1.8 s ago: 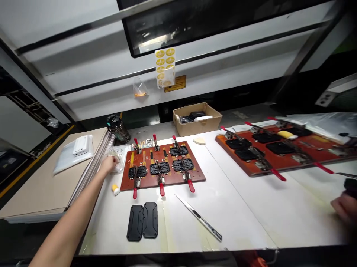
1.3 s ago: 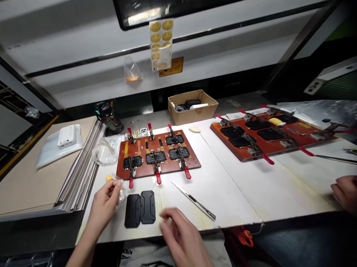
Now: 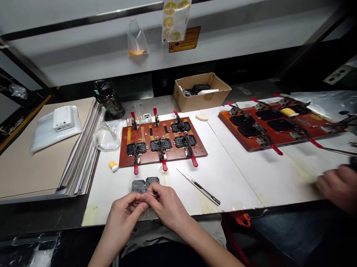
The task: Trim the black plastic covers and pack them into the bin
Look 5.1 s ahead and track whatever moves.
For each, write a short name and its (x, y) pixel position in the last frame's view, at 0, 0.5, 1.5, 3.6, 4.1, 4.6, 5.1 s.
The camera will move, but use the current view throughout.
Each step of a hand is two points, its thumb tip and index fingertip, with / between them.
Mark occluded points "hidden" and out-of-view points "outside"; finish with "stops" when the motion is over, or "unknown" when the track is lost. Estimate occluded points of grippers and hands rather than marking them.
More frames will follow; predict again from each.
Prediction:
black plastic cover: (138, 188) (136, 195) (123, 193) hidden hidden hidden hidden
small clear plastic bag: (140, 196) (117, 205) (117, 193) hidden hidden hidden hidden
small clear plastic bag: hidden hidden hidden hidden (110, 138) (120, 162) (143, 185)
left hand: (148, 201)/(148, 202) (110, 207)/(108, 215) (120, 204)/(124, 210) (73, 194)/(79, 193) (117, 139)/(113, 143) (123, 158)/(121, 166) (157, 198)/(153, 197)
right hand: (144, 193)/(151, 200) (133, 202)/(136, 196) (132, 201)/(138, 208) (159, 192)/(156, 194) (163, 193)/(159, 195) (160, 191)/(155, 191) (158, 191)/(156, 191)

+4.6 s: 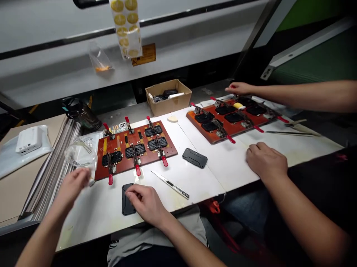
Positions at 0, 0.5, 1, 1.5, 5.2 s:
small clear plastic bag: (89, 175) (111, 193) (119, 210) (103, 207) hidden
left hand: (92, 171)/(92, 179) (123, 204)/(122, 204) (113, 215)/(111, 218) (98, 209)/(97, 211) (122, 201)/(125, 196)
right hand: (127, 196)/(124, 197) (126, 196)/(126, 198) (126, 211)/(132, 212) (123, 206)/(121, 184) (236, 118)/(214, 123)

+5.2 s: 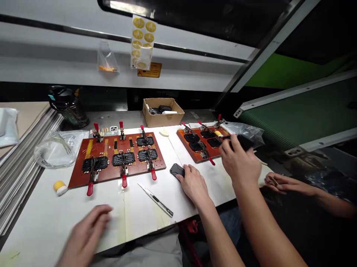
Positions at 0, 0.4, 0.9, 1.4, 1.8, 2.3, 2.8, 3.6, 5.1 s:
black plastic cover: (178, 172) (151, 210) (156, 180) (125, 146) stops
left hand: (105, 217)/(108, 210) (153, 202)/(157, 196) (124, 204)/(128, 198) (99, 165)/(103, 165) (120, 146)/(122, 140) (121, 147)/(123, 141) (122, 146)/(121, 139) (148, 158)/(148, 151) (150, 156)/(149, 148)
right hand: (226, 146)/(206, 145) (168, 212)/(156, 208) (159, 176)/(160, 180) (127, 140)/(128, 141) (127, 142)/(132, 140) (118, 122)/(122, 125) (122, 114)/(126, 115) (154, 168)/(153, 184) (166, 164)/(165, 178)

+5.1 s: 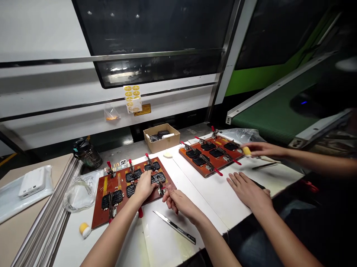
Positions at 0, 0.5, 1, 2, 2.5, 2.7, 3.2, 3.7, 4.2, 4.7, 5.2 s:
black plastic cover: (157, 179) (147, 189) (142, 207) (128, 256) (126, 256) (127, 256) (126, 253) (126, 254) (126, 258) (123, 250) (132, 257)
metal utility knife: (176, 228) (176, 228) (176, 228) (165, 220) outside outside (129, 263) (129, 259) (148, 225) (150, 225) (141, 244)
left hand: (158, 181)/(155, 173) (142, 186)/(138, 175) (135, 220)/(138, 218) (135, 241)/(140, 230) (129, 243)/(133, 225) (130, 243)/(134, 226) (129, 246)/(132, 226) (127, 251)/(131, 227) (129, 243)/(134, 229) (118, 236)/(124, 225) (140, 253)/(145, 240)
right hand: (169, 184)/(173, 198) (150, 191)/(150, 183) (160, 191)/(154, 198) (165, 220)/(166, 226) outside outside (126, 262)/outside (126, 255)/outside (144, 222)/(147, 238) (139, 225)/(142, 222) (134, 246)/(132, 240)

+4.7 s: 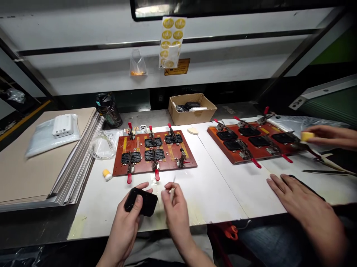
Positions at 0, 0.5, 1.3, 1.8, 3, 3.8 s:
black plastic cover: (141, 202) (149, 211) (151, 204) (151, 202) (160, 204) (168, 216)
metal utility knife: (172, 193) (162, 206) (157, 219) (157, 217) (193, 194) (194, 194)
left hand: (141, 193)/(145, 185) (160, 212)/(165, 203) (158, 202)/(164, 193) (157, 204)/(164, 194) (163, 202)/(170, 192) (156, 214)/(177, 209)
right hand: (161, 190)/(162, 187) (155, 205)/(153, 200) (151, 216)/(152, 226) (151, 213)/(151, 223) (180, 191)/(176, 185) (170, 195)/(166, 199)

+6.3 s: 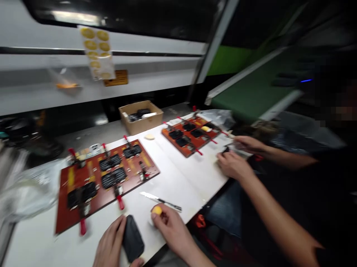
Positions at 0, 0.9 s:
yellow and white sponge dauber: (156, 213) (130, 212)
right hand: (152, 212)/(153, 218) (134, 213)/(131, 210)

